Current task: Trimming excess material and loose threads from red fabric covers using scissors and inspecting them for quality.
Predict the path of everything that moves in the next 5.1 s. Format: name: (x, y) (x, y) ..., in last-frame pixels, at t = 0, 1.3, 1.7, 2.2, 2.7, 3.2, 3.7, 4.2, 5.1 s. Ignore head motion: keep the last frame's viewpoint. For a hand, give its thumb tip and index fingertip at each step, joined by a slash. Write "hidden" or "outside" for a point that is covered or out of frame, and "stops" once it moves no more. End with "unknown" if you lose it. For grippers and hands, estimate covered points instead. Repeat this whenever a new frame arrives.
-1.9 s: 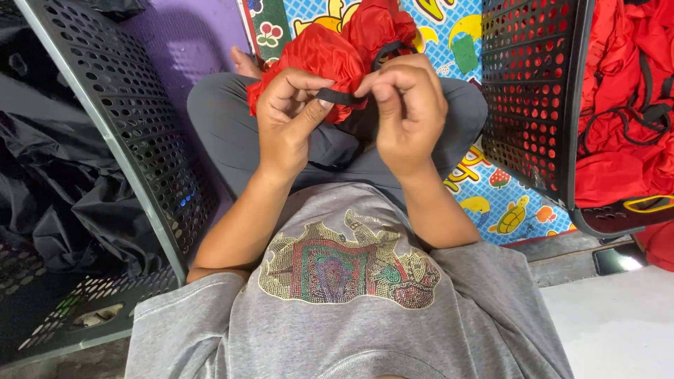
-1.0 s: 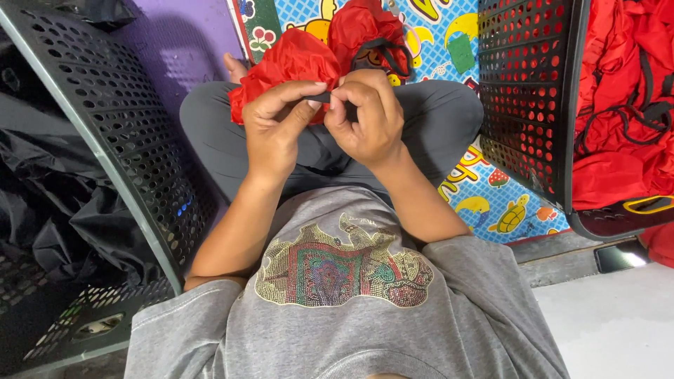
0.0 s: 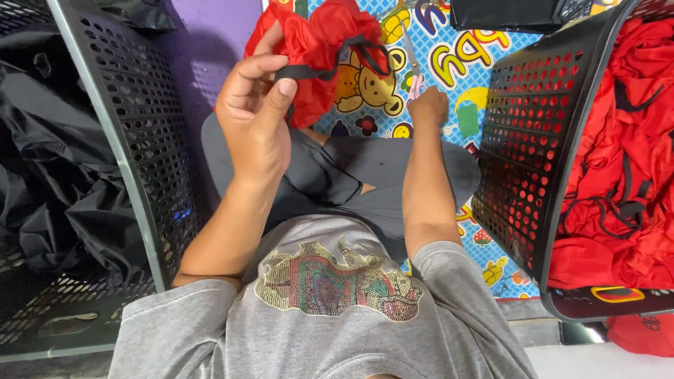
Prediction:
red fabric cover with black trim: (318, 53) (283, 59) (273, 56) (260, 61) (260, 63) (270, 71) (272, 73) (276, 77) (278, 78)
pink-handled scissors: (413, 65) (403, 136) (397, 132) (401, 131) (421, 123) (406, 133) (410, 131) (426, 128) (411, 130)
left hand: (296, 87)/(285, 66) (297, 100)/(274, 77) (301, 108)/(279, 86) (294, 110)/(275, 95) (291, 114)/(266, 90) (289, 117)/(259, 87) (291, 119)/(259, 90) (292, 122)/(262, 87) (292, 121)/(262, 81)
right hand: (413, 104)/(426, 99) (405, 175)/(415, 161) (397, 169)/(412, 160) (409, 164)/(420, 156) (434, 166)/(436, 163) (413, 168)/(427, 157) (421, 163)/(434, 152) (440, 161)/(443, 159) (429, 157)/(441, 157)

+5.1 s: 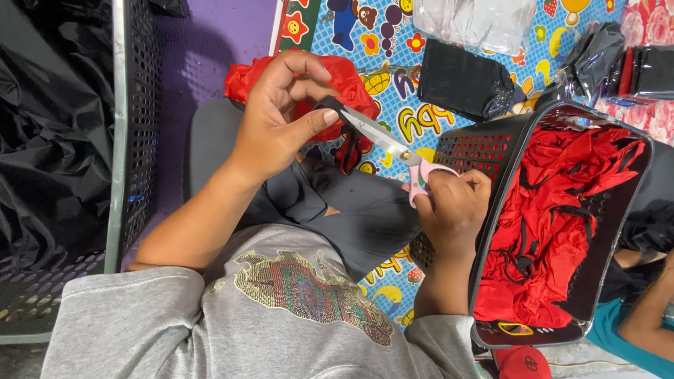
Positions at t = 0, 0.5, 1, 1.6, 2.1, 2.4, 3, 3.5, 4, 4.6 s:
red fabric cover with black trim: (337, 80) (337, 79) (338, 79) (317, 62) (333, 82) (351, 103) (364, 132) (368, 125) (376, 140) (405, 128)
pink-handled scissors: (409, 157) (408, 160) (406, 155) (449, 135) (411, 133) (409, 129) (402, 131) (450, 129) stops
left hand: (333, 120)/(323, 78) (333, 120)/(323, 77) (334, 120)/(324, 76) (328, 111)/(343, 91) (337, 110)/(335, 101) (327, 94)/(321, 116) (348, 118)/(354, 118) (339, 142)/(357, 143) (347, 144)/(338, 140) (338, 110)/(372, 118)
right hand: (416, 182)/(427, 183) (405, 188)/(425, 182) (406, 184)/(424, 178) (416, 166)/(434, 158) (395, 151)/(405, 158) (388, 147)/(401, 149) (388, 148)/(396, 150) (399, 130)/(387, 116) (376, 157)/(391, 149) (452, 162)/(434, 168)

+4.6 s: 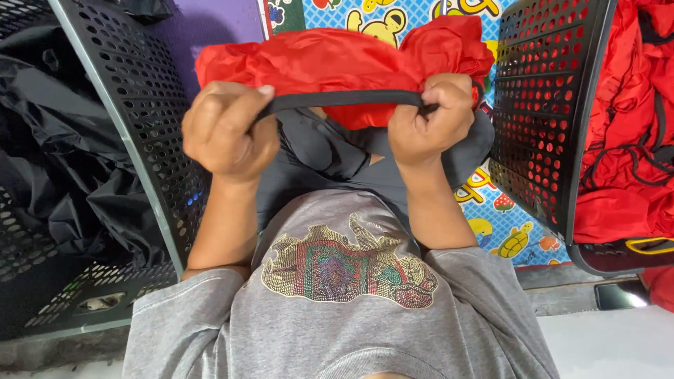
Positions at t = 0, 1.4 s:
red fabric cover with black trim: (342, 68) (337, 55)
left hand: (243, 89)/(277, 84) (300, 68)/(303, 61)
right hand: (442, 80)/(420, 98) (372, 79)/(381, 67)

